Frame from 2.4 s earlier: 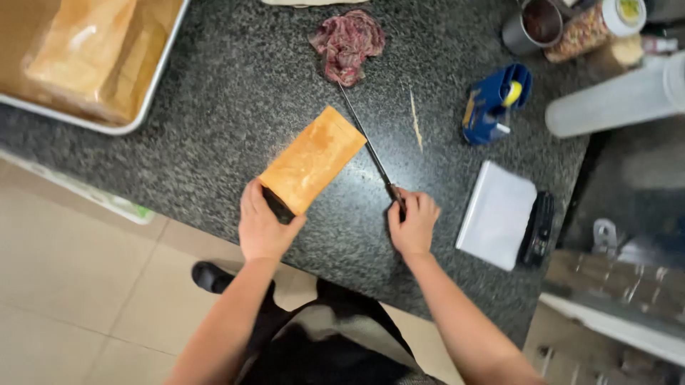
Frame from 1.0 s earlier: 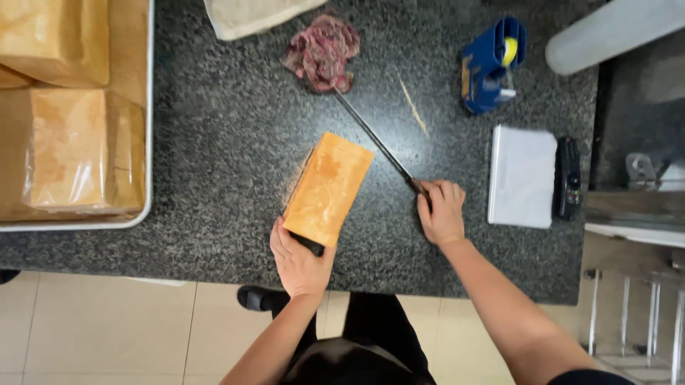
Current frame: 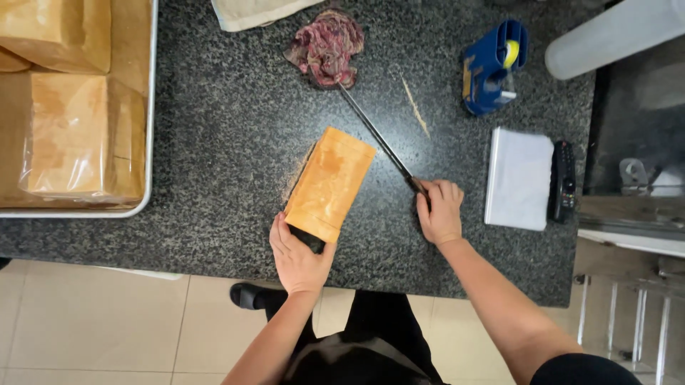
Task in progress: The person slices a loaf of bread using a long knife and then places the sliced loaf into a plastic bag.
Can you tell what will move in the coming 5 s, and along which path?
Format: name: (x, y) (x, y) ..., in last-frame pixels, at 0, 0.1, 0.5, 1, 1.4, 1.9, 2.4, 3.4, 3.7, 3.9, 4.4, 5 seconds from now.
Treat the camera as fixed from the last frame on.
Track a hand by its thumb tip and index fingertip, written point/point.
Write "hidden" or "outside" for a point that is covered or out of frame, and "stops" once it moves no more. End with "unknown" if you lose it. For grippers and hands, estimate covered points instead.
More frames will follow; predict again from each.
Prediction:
long bread knife with dark handle: (390, 152) (390, 152) (390, 152) (422, 177) (421, 193) (390, 213) (345, 273) (377, 304) (369, 305) (347, 295) (302, 258) (335, 263)
left hand: (330, 233)/(280, 216) (330, 233)/(280, 215) (329, 232)/(278, 210) (338, 231)/(280, 207) (297, 204)/(271, 200) (282, 212)/(258, 205) (280, 205)/(253, 199) stops
right hand: (419, 196)/(421, 184) (420, 196)/(421, 183) (418, 191)/(419, 177) (432, 203)/(435, 192) (427, 225)/(429, 208) (412, 240)/(408, 218) (391, 271)/(381, 250) (418, 290)/(405, 268) (416, 290)/(402, 266) (401, 282)/(387, 259) (348, 255)/(333, 235) (380, 266)/(366, 243)

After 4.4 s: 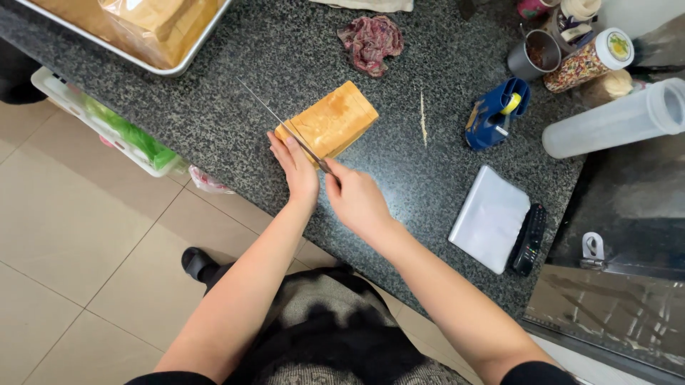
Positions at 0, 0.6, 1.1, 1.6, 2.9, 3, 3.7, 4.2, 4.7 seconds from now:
long bread knife with dark handle: (294, 137) (314, 159) (330, 177) (293, 135) (334, 185) (337, 189) (316, 162) (333, 184) (317, 164)
left hand: (289, 140)/(271, 133) (288, 140)/(271, 134) (290, 140)/(271, 135) (289, 141)/(272, 137) (290, 143)/(271, 138) (289, 144)/(272, 139) (286, 148)/(276, 138) (310, 185)/(279, 138) (312, 181)/(279, 137)
right hand: (329, 177)/(323, 159) (349, 209)/(346, 187) (369, 227)/(366, 207) (331, 184)/(325, 164) (374, 235)/(371, 215) (377, 239)/(373, 218) (351, 210)/(350, 193) (369, 232)/(368, 213) (351, 214)/(351, 196)

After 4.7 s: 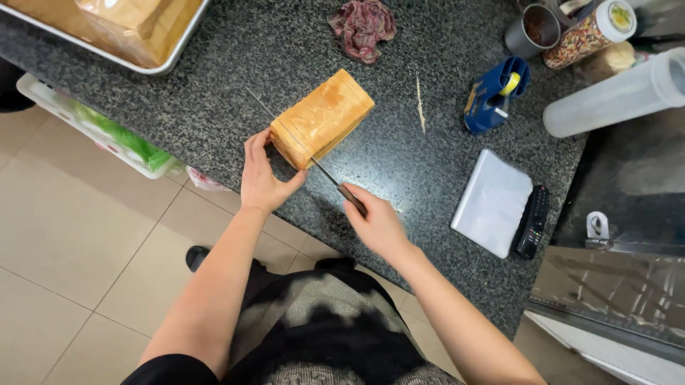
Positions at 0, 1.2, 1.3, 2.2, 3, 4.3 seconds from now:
long bread knife with dark handle: (309, 155) (293, 141) (293, 142) (293, 142) (304, 154) (298, 146)
right hand: (346, 205)/(345, 187) (328, 190)/(328, 176) (329, 194)/(330, 179) (329, 192)/(328, 179) (342, 205)/(340, 189) (336, 198)/(336, 182)

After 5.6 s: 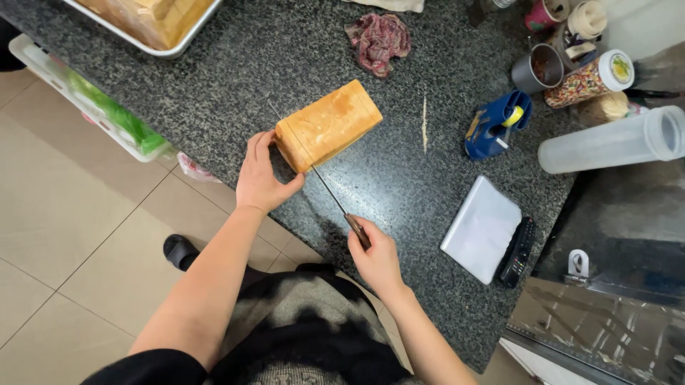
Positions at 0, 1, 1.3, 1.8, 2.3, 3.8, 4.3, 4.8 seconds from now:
long bread knife with dark handle: (324, 184) (320, 176) (298, 146) (321, 181) (300, 149) (315, 170) (306, 158) (312, 169)
right hand: (352, 234)/(351, 219) (349, 228)/(351, 214) (326, 199)/(329, 183) (350, 233)/(351, 218) (328, 201)/(330, 187) (344, 223)/(344, 208) (335, 211)/(337, 195) (340, 223)/(343, 206)

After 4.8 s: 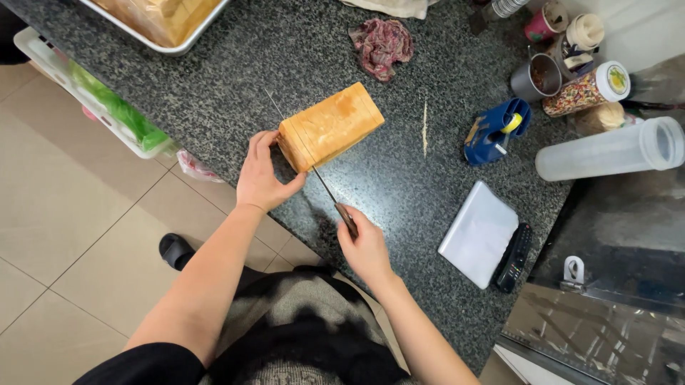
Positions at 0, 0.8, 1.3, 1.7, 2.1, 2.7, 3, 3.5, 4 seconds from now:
long bread knife with dark handle: (314, 169) (298, 147) (321, 180) (313, 168) (299, 143) (325, 188) (312, 167) stops
right hand: (340, 224)/(343, 207) (322, 202)/(325, 186) (346, 232)/(347, 216) (339, 222)/(341, 207) (325, 201)/(327, 186) (351, 238)/(352, 224) (339, 221)/(341, 205) stops

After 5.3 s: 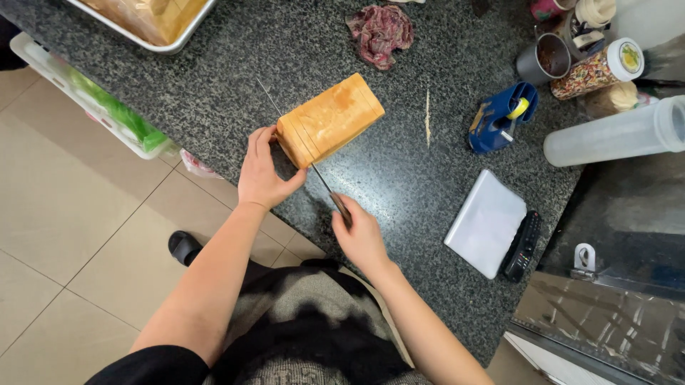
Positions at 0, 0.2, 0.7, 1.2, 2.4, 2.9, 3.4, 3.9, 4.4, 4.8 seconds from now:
long bread knife with dark handle: (307, 156) (327, 187) (299, 143) (325, 184) (314, 169) (314, 167) (311, 165) (318, 178) (306, 159) (313, 171)
right hand: (335, 215)/(338, 196) (353, 237)/(354, 220) (323, 198)/(325, 183) (352, 236)/(353, 220) (343, 224)/(347, 206) (343, 224)/(345, 205) (341, 218)/(344, 202) (348, 230)/(349, 213) (337, 212)/(339, 196) (344, 224)/(345, 208)

